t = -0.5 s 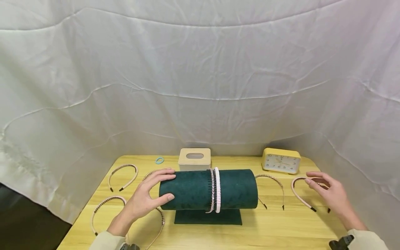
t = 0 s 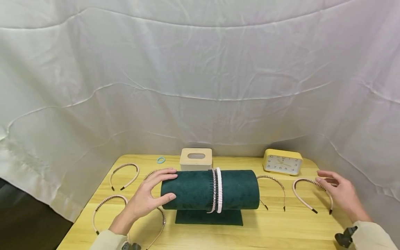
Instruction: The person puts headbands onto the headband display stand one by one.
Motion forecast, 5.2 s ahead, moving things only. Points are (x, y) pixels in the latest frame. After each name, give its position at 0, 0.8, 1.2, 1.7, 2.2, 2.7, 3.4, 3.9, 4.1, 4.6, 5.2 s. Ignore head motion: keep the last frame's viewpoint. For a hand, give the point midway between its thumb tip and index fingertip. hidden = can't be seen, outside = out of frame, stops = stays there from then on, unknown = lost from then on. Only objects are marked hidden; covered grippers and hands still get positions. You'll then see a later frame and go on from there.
right hand: (317, 176) (321, 181) (321, 185) (322, 188) (324, 189) (318, 184) (323, 186) (325, 187) (325, 187) (329, 187) (331, 186)

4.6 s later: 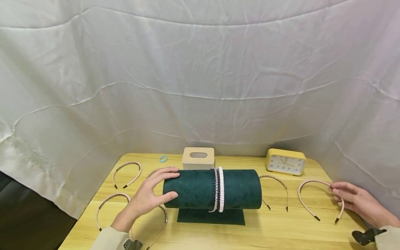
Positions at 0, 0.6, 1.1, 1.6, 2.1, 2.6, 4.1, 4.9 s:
wide pink toothed headband: (321, 197) (321, 198) (318, 197) (316, 195) (319, 190) (314, 187) (288, 180) (263, 188)
right hand: (333, 188) (335, 187) (334, 187) (332, 185) (331, 182) (326, 181) (298, 188) (269, 200)

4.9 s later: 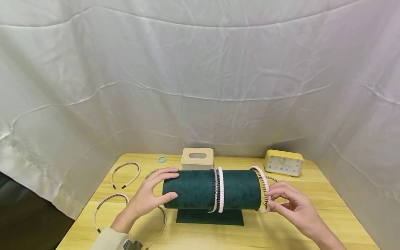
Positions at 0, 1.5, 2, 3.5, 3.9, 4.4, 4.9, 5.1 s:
wide pink toothed headband: (262, 188) (255, 189) (250, 189) (234, 190) (229, 190) stops
right hand: (268, 200) (258, 195) (254, 197) (235, 195) (230, 195) (228, 195) (230, 194) (238, 189)

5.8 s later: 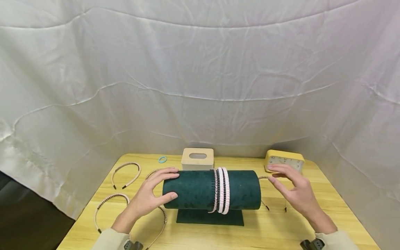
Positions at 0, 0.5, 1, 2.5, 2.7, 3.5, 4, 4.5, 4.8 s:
right hand: (270, 175) (284, 170) (287, 169) (280, 182) (279, 182) (280, 182) (282, 180) stops

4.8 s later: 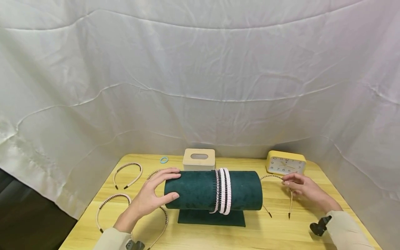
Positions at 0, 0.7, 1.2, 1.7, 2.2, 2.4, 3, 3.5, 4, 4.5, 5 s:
thin braided toothed headband: (275, 193) (275, 192) (277, 186) (283, 187) (278, 185) (276, 186) (272, 190) (272, 183) (271, 177) stops
right hand: (285, 182) (285, 180) (286, 174) (285, 172) (286, 172) (285, 172) (282, 176) (282, 176) (281, 176) (278, 174) (278, 174)

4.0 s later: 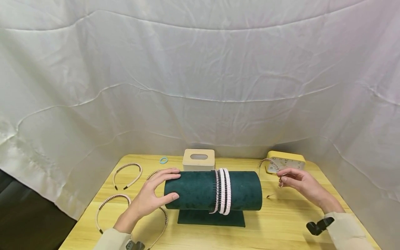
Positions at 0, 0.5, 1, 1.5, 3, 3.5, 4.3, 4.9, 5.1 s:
thin braided toothed headband: (271, 177) (270, 178) (270, 178) (270, 176) (262, 177) (261, 185) (258, 188) stops
right hand: (280, 176) (278, 175) (278, 174) (278, 174) (270, 185) (265, 190) (260, 193) stops

